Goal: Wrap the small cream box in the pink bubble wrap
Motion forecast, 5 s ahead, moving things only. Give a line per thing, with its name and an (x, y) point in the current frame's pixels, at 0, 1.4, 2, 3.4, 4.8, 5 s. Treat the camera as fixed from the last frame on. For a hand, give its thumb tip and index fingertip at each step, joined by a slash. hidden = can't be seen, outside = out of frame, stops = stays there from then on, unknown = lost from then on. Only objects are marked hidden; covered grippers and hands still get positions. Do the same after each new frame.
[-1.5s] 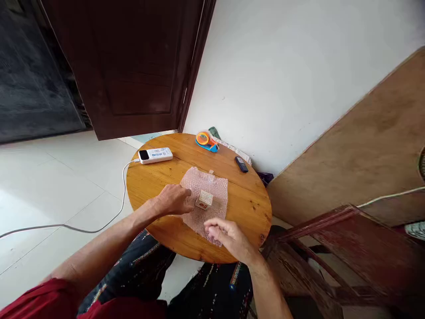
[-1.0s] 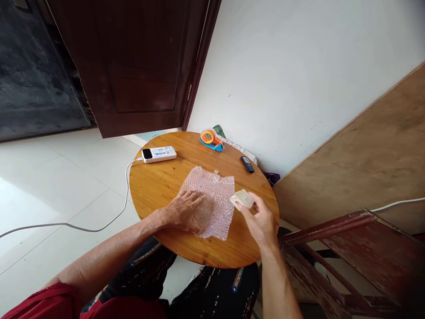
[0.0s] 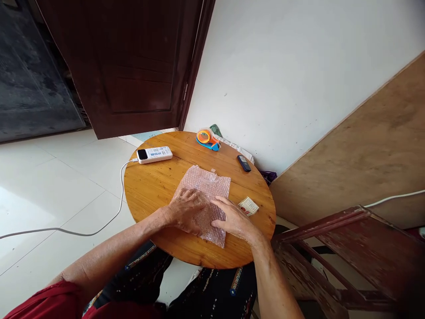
small cream box: (248, 206) (205, 197) (204, 196) (204, 202) hidden hidden
pink bubble wrap sheet: (204, 203) (201, 203) (202, 201) (202, 193) (199, 190) (204, 188)
left hand: (200, 234)/(206, 205) (192, 222)/(191, 216) (183, 218)/(182, 221) (200, 195)/(201, 196) (178, 196)/(179, 193) (189, 193)/(195, 190)
right hand: (215, 223)/(209, 202) (206, 203)/(208, 186) (205, 203)/(207, 187) (212, 198)/(215, 201) (202, 208)/(196, 201) (202, 207)/(197, 200)

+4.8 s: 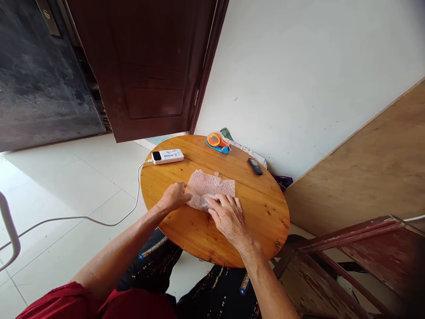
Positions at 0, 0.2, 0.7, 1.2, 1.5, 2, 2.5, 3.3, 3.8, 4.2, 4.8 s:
pink bubble wrap sheet: (209, 191) (214, 189) (221, 194) (221, 195) (218, 191) (215, 187) (215, 187) (215, 192) (216, 190) (215, 190) (218, 198)
left hand: (189, 196)/(189, 193) (199, 193)/(205, 191) (209, 203)/(211, 207) (213, 205)/(212, 208) (216, 205)/(214, 208) (216, 207)/(221, 193) (214, 208)/(218, 192) (215, 210)/(215, 202) (214, 210)/(217, 206) (214, 210)/(220, 202) (212, 209)/(218, 197)
right hand: (212, 208)/(206, 201) (212, 207)/(207, 200) (232, 208)/(228, 197) (226, 204)/(236, 196) (223, 198)/(228, 188) (222, 205)/(217, 189) (224, 207)/(216, 182) (221, 189)/(224, 189) (217, 186)/(222, 189) (216, 187)/(218, 186) (221, 197)/(224, 199)

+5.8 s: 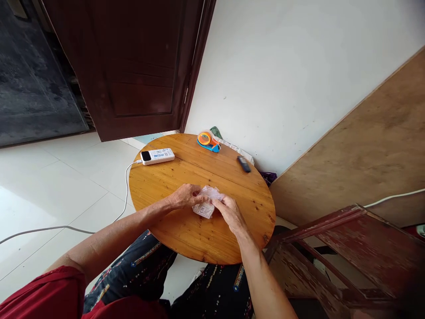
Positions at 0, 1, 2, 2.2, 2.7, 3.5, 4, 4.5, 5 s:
left hand: (207, 198)/(201, 200) (205, 193)/(208, 183) (206, 198)/(207, 196) (205, 196)/(207, 194) (203, 195)/(207, 195) (199, 190)/(204, 190) (203, 198)/(206, 195) (203, 199)/(207, 196) (203, 198)/(209, 192)
right hand: (212, 198)/(209, 199) (212, 192)/(204, 189) (212, 203)/(207, 198) (213, 203)/(207, 199) (209, 205)/(207, 195) (220, 205)/(215, 195) (223, 200)/(220, 193) (211, 180)/(211, 186) (207, 203)/(208, 194)

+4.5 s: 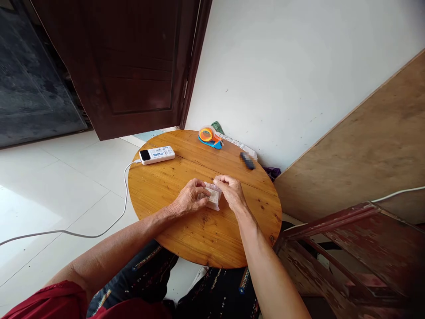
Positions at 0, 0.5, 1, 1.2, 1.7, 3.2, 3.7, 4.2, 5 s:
small cream box: (213, 197) hidden hidden hidden (211, 196) hidden hidden (211, 206) (212, 207)
left hand: (206, 199)/(210, 196) (205, 198)/(211, 192) (208, 198)/(209, 194) (206, 197)/(209, 195) (200, 190)/(203, 189) (208, 199)/(212, 186) (203, 191)/(209, 178) (206, 194)/(202, 184) (193, 183)/(196, 177)
right hand: (214, 180)/(214, 185) (210, 204)/(210, 194) (212, 203)/(208, 194) (221, 204)/(217, 195) (227, 195)/(225, 195) (230, 164)/(229, 166) (229, 182)/(230, 190) (227, 186)/(225, 185) (234, 184)/(230, 188)

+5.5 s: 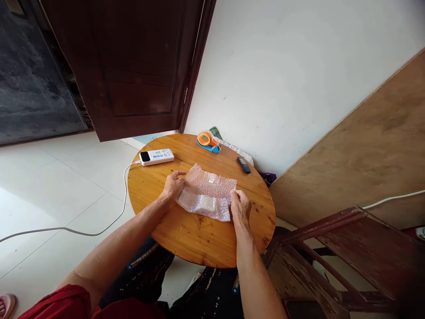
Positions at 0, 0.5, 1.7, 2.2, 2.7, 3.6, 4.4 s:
pink bubble wrap sheet: (207, 193) (204, 196) (199, 201) (202, 198) (201, 202) (197, 204) (203, 206)
left hand: (186, 180)/(187, 173) (191, 183)/(195, 181) (198, 236)/(208, 209) (206, 236)/(221, 214) (213, 236)/(220, 218) (217, 247)/(220, 222) (193, 225)/(194, 220)
right hand: (233, 190)/(231, 195) (218, 198)/(215, 195) (251, 212)/(256, 199) (200, 200)/(195, 202) (218, 222)/(215, 206) (206, 208)/(209, 197) (205, 210)/(206, 199)

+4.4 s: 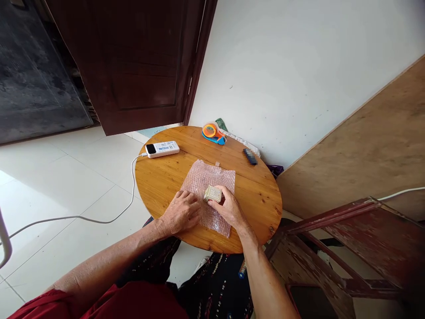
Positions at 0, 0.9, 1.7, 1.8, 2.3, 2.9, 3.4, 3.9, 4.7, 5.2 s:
pink bubble wrap sheet: (209, 197) (210, 198) (216, 184) (216, 186) (215, 188) (214, 190) (210, 183) (204, 183) (212, 183) (223, 191)
left hand: (200, 215)/(200, 211) (191, 218)/(190, 220) (207, 186)/(209, 182) (210, 192)/(209, 185) (209, 192)/(209, 193) (208, 195)/(206, 194) (210, 194)/(207, 193) (203, 181)/(197, 180) (205, 185)/(205, 182) (212, 201)/(212, 200)
right hand: (211, 201)/(212, 191) (216, 202)/(214, 191) (221, 202)/(221, 188) (220, 197)/(221, 193) (218, 193)/(219, 197) (218, 195)/(219, 197) (212, 203)/(209, 202) (210, 202)/(204, 194) (207, 199)/(205, 187) (214, 206)/(217, 179)

